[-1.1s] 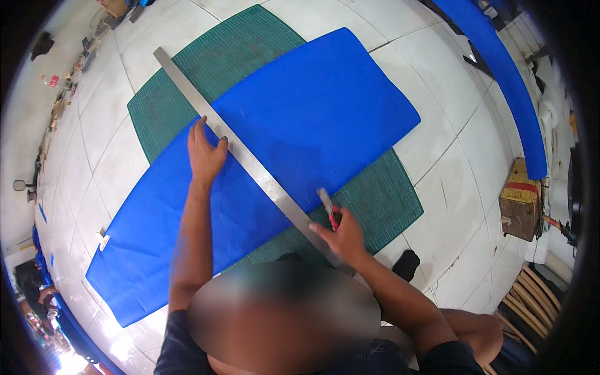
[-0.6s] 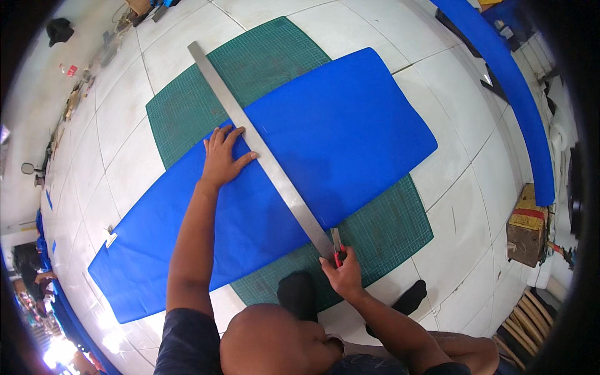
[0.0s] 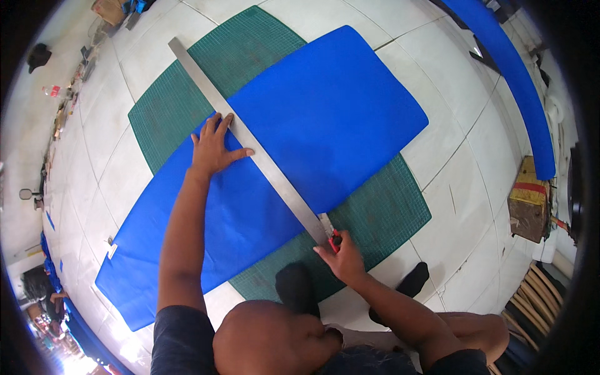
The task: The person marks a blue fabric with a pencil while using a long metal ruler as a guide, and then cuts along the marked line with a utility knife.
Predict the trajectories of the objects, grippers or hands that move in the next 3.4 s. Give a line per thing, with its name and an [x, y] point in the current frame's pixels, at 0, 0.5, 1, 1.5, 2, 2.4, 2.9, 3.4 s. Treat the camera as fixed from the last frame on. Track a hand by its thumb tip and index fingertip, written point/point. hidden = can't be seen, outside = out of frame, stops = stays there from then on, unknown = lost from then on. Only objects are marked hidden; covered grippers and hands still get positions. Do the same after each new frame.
long metal ruler: [258, 155] [264, 163] [261, 156] [252, 142] [253, 149] [257, 148] [269, 161] [257, 144]
red utility knife: [332, 235] [348, 237] [360, 206] [253, 113] [234, 108] [262, 140] [343, 241] [266, 124]
right hand: [320, 249]/[335, 237] [335, 247]/[347, 242] [348, 222]/[356, 211] [265, 135]/[269, 124] [238, 121]/[246, 117] [272, 156]/[277, 147] [353, 262]/[358, 252] [277, 149]/[283, 138]

